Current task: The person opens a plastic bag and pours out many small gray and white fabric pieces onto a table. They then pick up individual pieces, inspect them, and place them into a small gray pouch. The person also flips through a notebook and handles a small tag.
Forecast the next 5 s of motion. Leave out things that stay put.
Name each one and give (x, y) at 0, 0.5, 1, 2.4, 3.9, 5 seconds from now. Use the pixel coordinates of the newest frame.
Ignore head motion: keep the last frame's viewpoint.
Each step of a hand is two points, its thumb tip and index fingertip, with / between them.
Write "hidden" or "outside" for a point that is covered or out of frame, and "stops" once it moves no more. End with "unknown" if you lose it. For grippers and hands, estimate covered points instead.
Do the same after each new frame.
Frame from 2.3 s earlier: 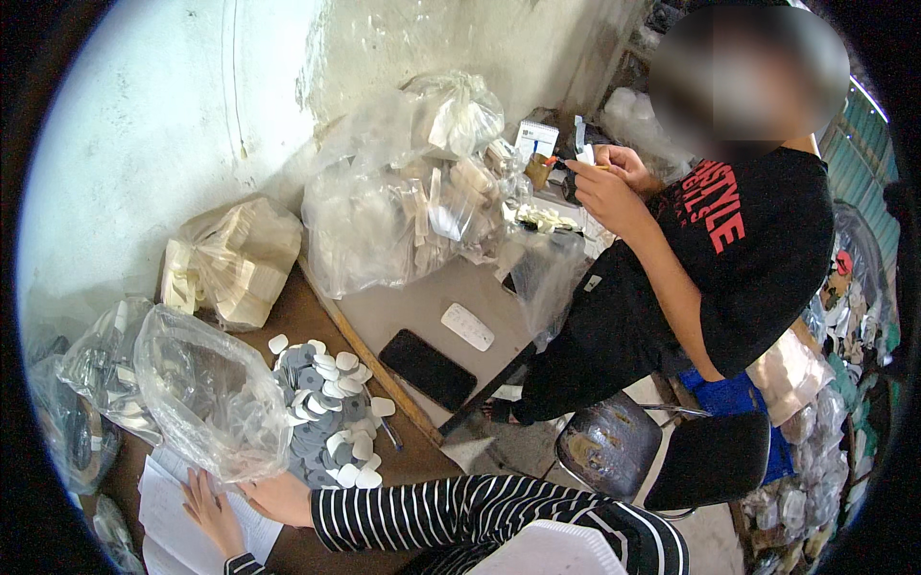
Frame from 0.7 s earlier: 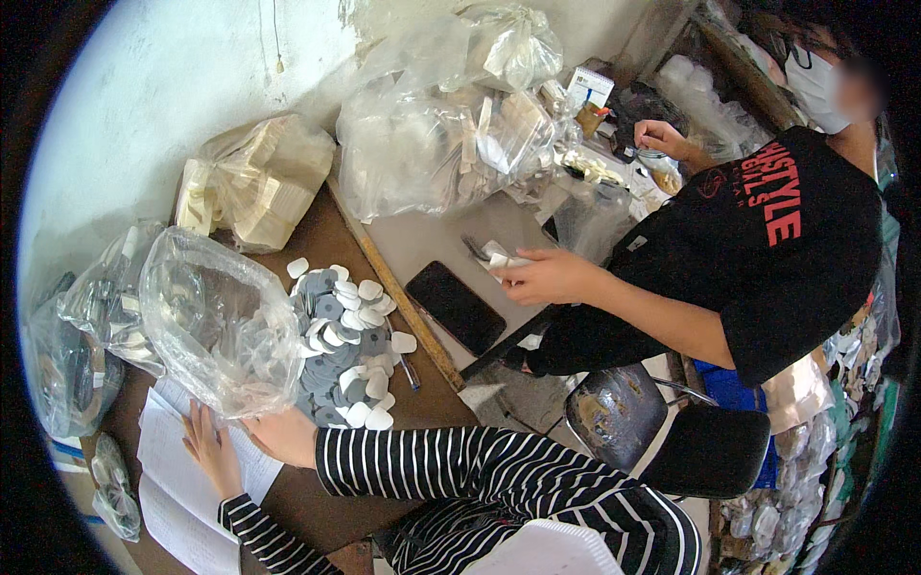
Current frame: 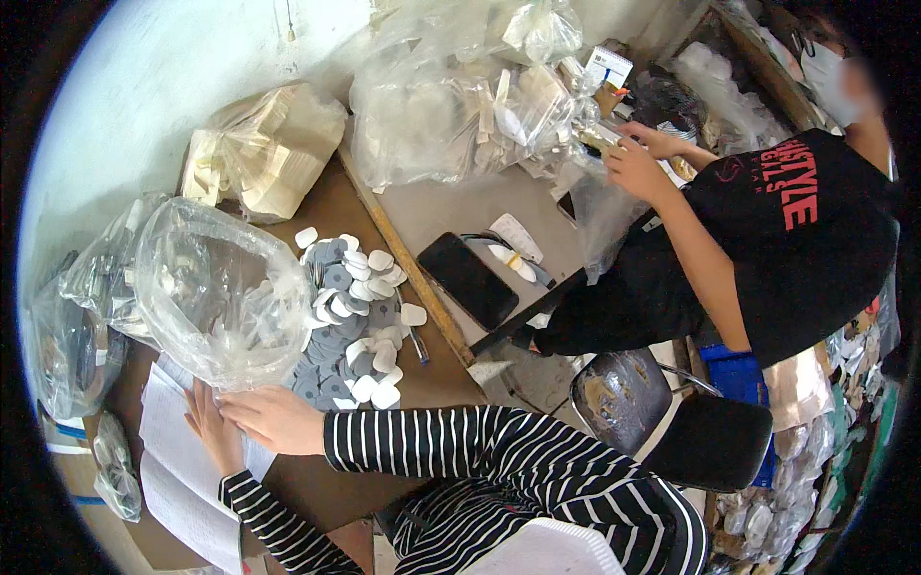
rubber-banded bundle of gray strips and white tags: (514, 260) (516, 236) (517, 224) (231, 436) (280, 417) (294, 419)
left hand: (222, 407)/(203, 382) (203, 414)/(175, 385) (194, 405)/(180, 387) (226, 404)/(229, 399) (273, 411)/(268, 421) (269, 415)/(278, 386)
right hand: (245, 433)/(226, 411) (461, 244)/(460, 228) (511, 246)/(516, 233) (291, 432)/(281, 407) (313, 367)/(309, 368) (303, 383)/(298, 382)

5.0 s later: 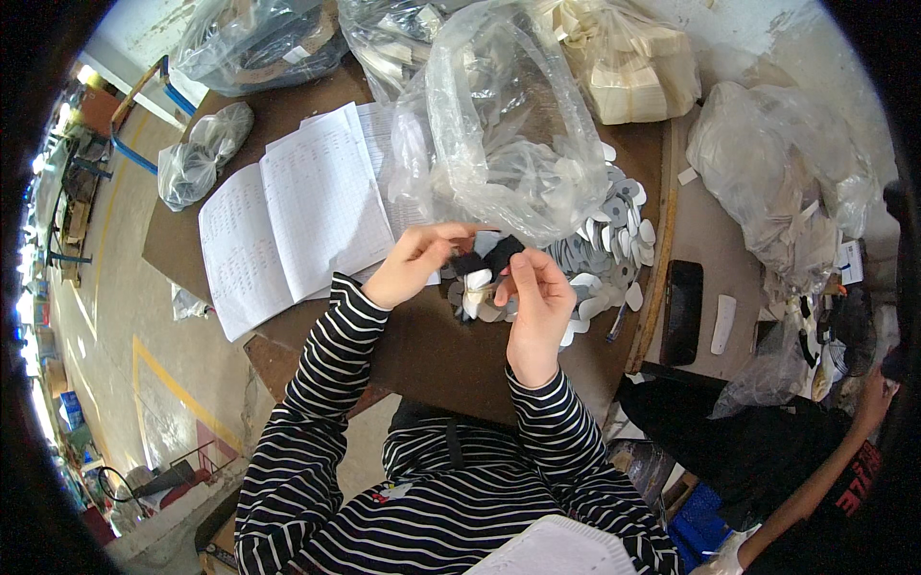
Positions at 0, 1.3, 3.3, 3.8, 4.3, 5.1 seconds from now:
clear plastic bag: (511, 126) (511, 126) (511, 126) (511, 126) (497, 113) (447, 136)
rubber-banded bundle of gray strips and white tags: (479, 282) (305, 161) stops
left hand: (454, 254)/(472, 235) (290, 252)/(309, 207) unknown

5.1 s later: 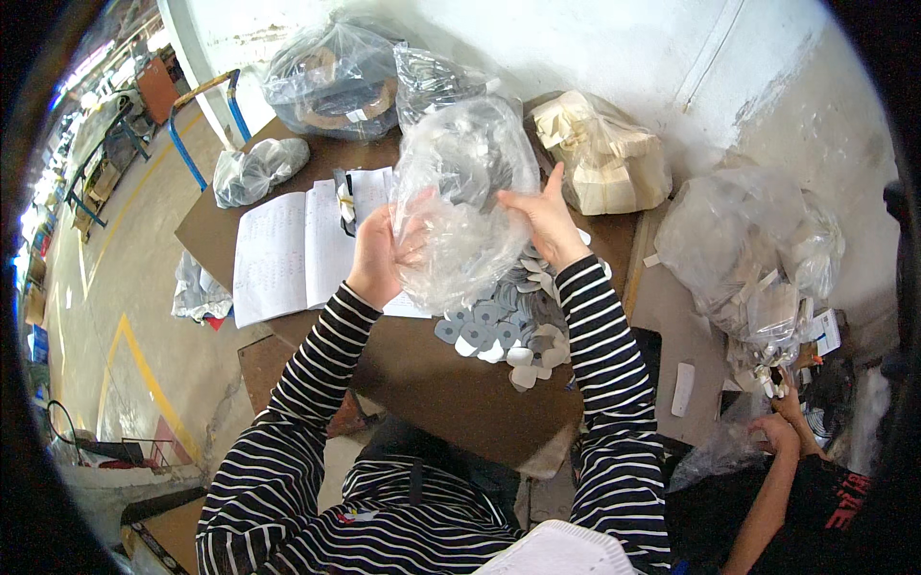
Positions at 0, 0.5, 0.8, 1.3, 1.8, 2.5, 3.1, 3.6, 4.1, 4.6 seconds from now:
clear plastic bag: (460, 204) (501, 193) (549, 261) (566, 184) (542, 249) (537, 247) (553, 222) (592, 183) (573, 200) (570, 185)
left hand: (401, 211)/(434, 190) (381, 183)/(393, 171) (539, 223)/(561, 186) (554, 240)/(576, 225) (487, 249)/(497, 237) (506, 250)/(515, 241) (493, 229)/(507, 211) (536, 174)/(565, 144) (560, 216)/(574, 192) (521, 176)/(524, 176)
right hand: (505, 189)/(553, 164) (641, 209)/(669, 178) (548, 255)/(542, 244) (579, 198)/(586, 172) (575, 265)/(573, 262) (553, 260)/(543, 243) (601, 236)/(606, 194) (645, 228)/(627, 161) (574, 221)/(571, 178) (574, 277)/(540, 227)

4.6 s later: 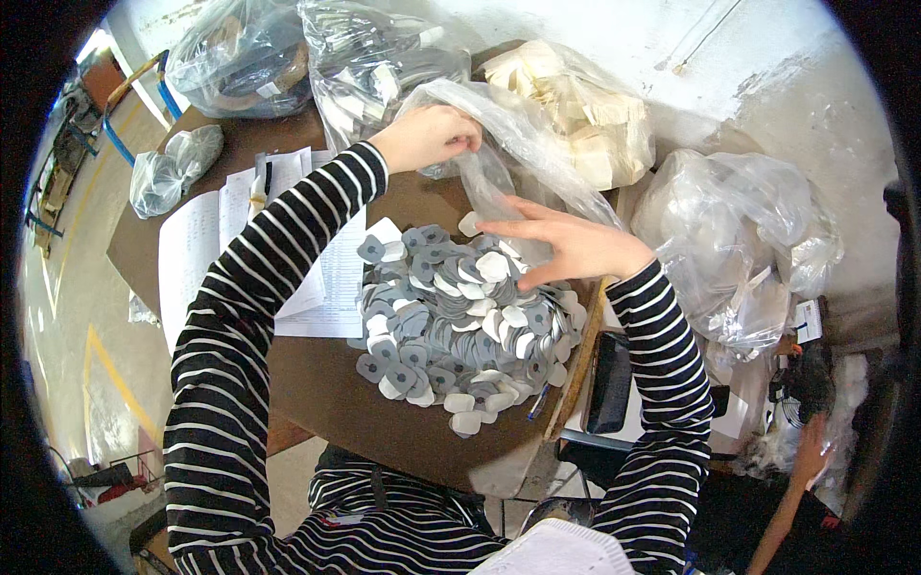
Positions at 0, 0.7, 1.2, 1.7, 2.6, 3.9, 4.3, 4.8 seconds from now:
clear plastic bag: (525, 161) (514, 171) (500, 174) (500, 174) (530, 167) (424, 491) (409, 484) (393, 490)
left hand: (462, 150)/(467, 149) (471, 203)/(507, 176) (502, 196)/(507, 191) (420, 235)/(423, 211) (444, 130)/(428, 96) (331, 493)/(382, 457) (372, 487)/(371, 441) (377, 527)/(379, 510)
right hand: (528, 281)/(485, 221) (518, 239)/(493, 223) (503, 257)/(486, 233) (549, 281)/(547, 259) (590, 177)/(629, 167) (407, 526)/(396, 474) (430, 534)/(402, 498) (437, 493)/(403, 461)

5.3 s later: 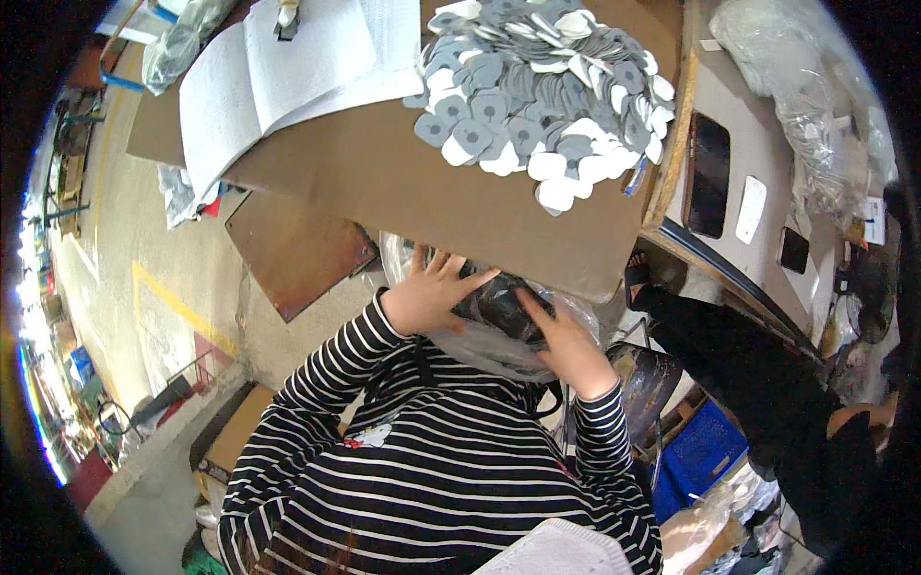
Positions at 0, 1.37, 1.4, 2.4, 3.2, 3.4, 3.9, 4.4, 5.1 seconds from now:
rubber-banded bundle of gray strips and white tags: (288, 14) (288, 14) (288, 14) (288, 14) (280, 4) (307, 2) (663, 14) (793, 55) hidden
small stack of gray and white fabric pieces: hidden (565, 95) (564, 95) (488, 171) (526, 114) (538, 97) (572, 50) (663, 74) (529, 206)
left hand: (463, 315)/(489, 268) (494, 246)/(513, 220) (492, 243)/(511, 218) (479, 143)/(510, 138) (298, 7)/(278, 26) (319, 18)/(300, 29) (614, 2)/(636, 58) (694, 28)/(695, 81) (542, 179)/(569, 172)
right hand: (538, 354)/(518, 293) (559, 103)/(579, 89) (558, 103)/(577, 89) (513, 208)/(507, 160) (514, 216)/(499, 187) (527, 229)/(516, 208) (541, 247)/(533, 227) (554, 264)/(549, 240) (559, 211)/(569, 182)

